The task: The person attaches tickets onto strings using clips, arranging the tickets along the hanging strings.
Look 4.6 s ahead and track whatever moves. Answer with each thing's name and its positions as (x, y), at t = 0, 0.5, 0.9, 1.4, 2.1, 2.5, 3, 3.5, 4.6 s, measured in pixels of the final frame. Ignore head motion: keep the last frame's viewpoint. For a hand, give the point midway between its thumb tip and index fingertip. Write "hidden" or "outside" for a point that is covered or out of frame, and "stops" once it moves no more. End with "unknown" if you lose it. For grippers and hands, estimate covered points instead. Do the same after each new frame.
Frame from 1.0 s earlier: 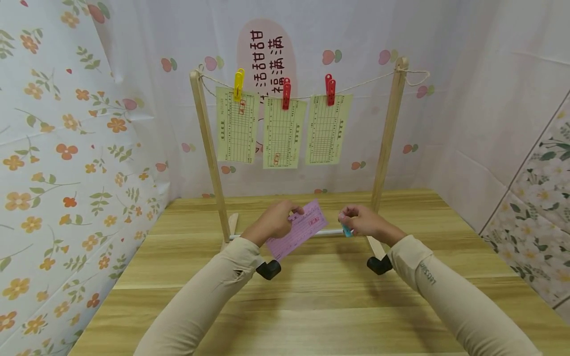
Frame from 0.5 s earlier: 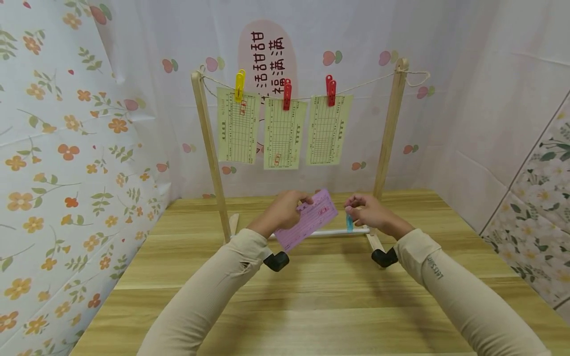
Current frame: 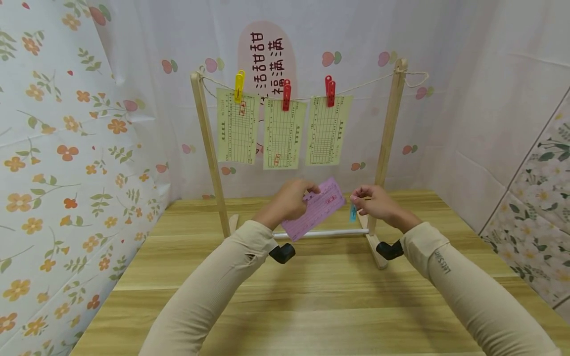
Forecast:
pink paper ticket: (313, 210) (321, 196) (328, 181) (334, 167) (348, 145) (356, 132) (363, 127) (367, 126) (369, 126)
light blue clip: (354, 212) (354, 201) (356, 190) (359, 175) (367, 141) (374, 117) (380, 91) (379, 69) (375, 82)
left hand: (314, 198) (320, 184) (324, 172) (331, 160) (343, 140) (350, 129) (354, 122) (358, 122) (362, 120)
right hand: (355, 199) (359, 187) (360, 178) (365, 160) (376, 127) (384, 106) (392, 76) (393, 52) (385, 70)

